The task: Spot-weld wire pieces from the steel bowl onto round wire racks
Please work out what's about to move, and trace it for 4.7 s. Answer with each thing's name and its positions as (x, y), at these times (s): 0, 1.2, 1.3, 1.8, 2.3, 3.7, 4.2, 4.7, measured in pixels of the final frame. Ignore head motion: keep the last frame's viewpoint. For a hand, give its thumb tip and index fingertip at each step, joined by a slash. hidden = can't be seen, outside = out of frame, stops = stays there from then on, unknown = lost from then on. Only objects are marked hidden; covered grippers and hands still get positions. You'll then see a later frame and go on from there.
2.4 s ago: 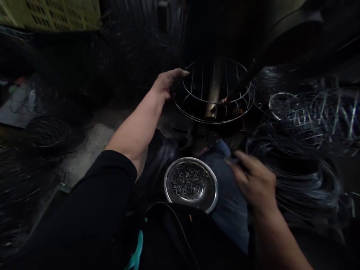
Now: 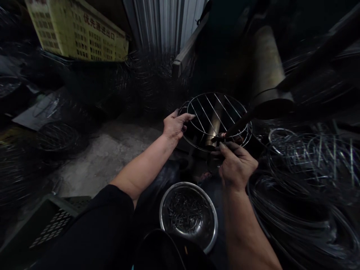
left hand: (194, 115)/(186, 113) (194, 116)/(185, 108) (194, 120)/(186, 110) (198, 125)/(187, 115) (198, 123)/(183, 111) (197, 117)/(190, 109) unknown
right hand: (220, 143)/(223, 144) (197, 211)/(186, 209) (201, 199)/(191, 195) (218, 153)/(220, 150) (221, 148)/(224, 150) (219, 148)/(221, 147) unknown

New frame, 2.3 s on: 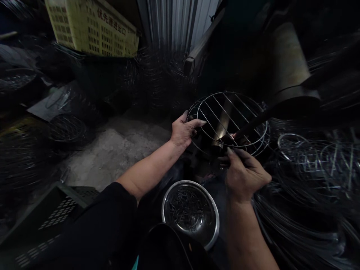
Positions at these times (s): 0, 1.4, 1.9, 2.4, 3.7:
round wire rack: (229, 123) (228, 125) (222, 124) (217, 123) (226, 121)
left hand: (206, 121)/(191, 108) (206, 116)/(199, 107) unknown

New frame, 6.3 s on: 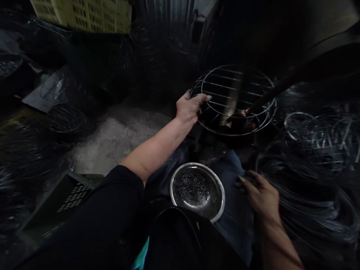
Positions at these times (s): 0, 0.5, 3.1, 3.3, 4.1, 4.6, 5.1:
round wire rack: (235, 99) (237, 98) hidden hidden (240, 120) (230, 128) (224, 124)
right hand: (239, 176)/(243, 174) (237, 125)/(235, 124) (241, 146)/(244, 145) (249, 141)/(249, 140) (265, 147)/(261, 138) (254, 154)/(253, 145) (246, 138)/(250, 133)

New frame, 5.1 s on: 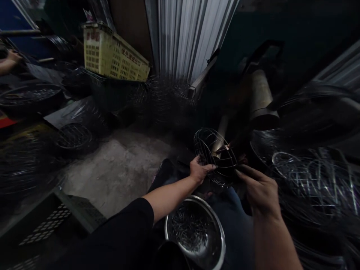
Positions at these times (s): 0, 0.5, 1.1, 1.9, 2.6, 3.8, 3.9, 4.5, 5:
round wire rack: (215, 154) (219, 158) (219, 161) (218, 159) (217, 161) (219, 160) (219, 161) (218, 163) (216, 164)
left hand: (218, 166)/(208, 157) (223, 169)/(213, 161) (221, 166)/(212, 161) (217, 161)/(212, 162) (224, 152)/(223, 153) (217, 158)/(211, 162) (216, 159)/(212, 164) (207, 158)/(204, 163) (224, 160)/(227, 161)
right hand: (233, 168)/(238, 164) (238, 168)/(244, 164) (236, 157)/(239, 155) (237, 159)/(242, 157) (234, 161)/(238, 160) (240, 161)/(244, 161) (241, 162)/(244, 161) (238, 167)/(242, 165) (229, 169)/(234, 168)

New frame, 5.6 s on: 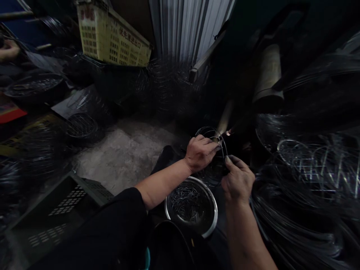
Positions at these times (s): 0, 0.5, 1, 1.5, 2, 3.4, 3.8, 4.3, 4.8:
round wire rack: (211, 152) (214, 146) (217, 145) (222, 149) (220, 147) stops
left hand: (220, 147)/(219, 148) (221, 139)/(219, 139) (225, 136)/(223, 138) (215, 165)/(209, 142) (217, 160)/(211, 141) (219, 154)/(208, 146) (220, 155)/(209, 146) (216, 149)/(209, 144) (215, 148)/(208, 147)
right hand: (225, 154)/(228, 156) (229, 145)/(233, 145) (232, 142)/(238, 143) (242, 167)/(244, 163) (239, 153)/(245, 151) (241, 147)/(246, 146) (244, 146)/(246, 144) (240, 142)/(243, 141) (239, 141)/(243, 140)

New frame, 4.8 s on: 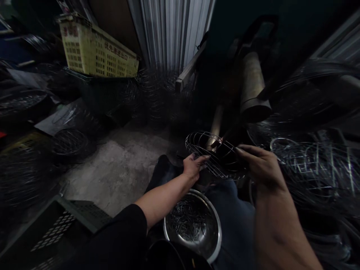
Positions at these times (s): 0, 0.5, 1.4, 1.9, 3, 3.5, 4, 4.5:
left hand: (211, 157)/(203, 155) (208, 157)/(203, 157) (200, 151)/(204, 158) (212, 165)/(209, 148) (208, 161)/(206, 147) (207, 162)/(205, 148) (209, 161)/(203, 148) (207, 157)/(196, 145)
right hand: (233, 149)/(237, 147) (242, 160)/(244, 156) (230, 146)/(234, 144) (244, 162)/(243, 159) (235, 157)/(240, 155) (238, 158)/(240, 153) (238, 157)/(240, 152) (229, 148)/(233, 144)

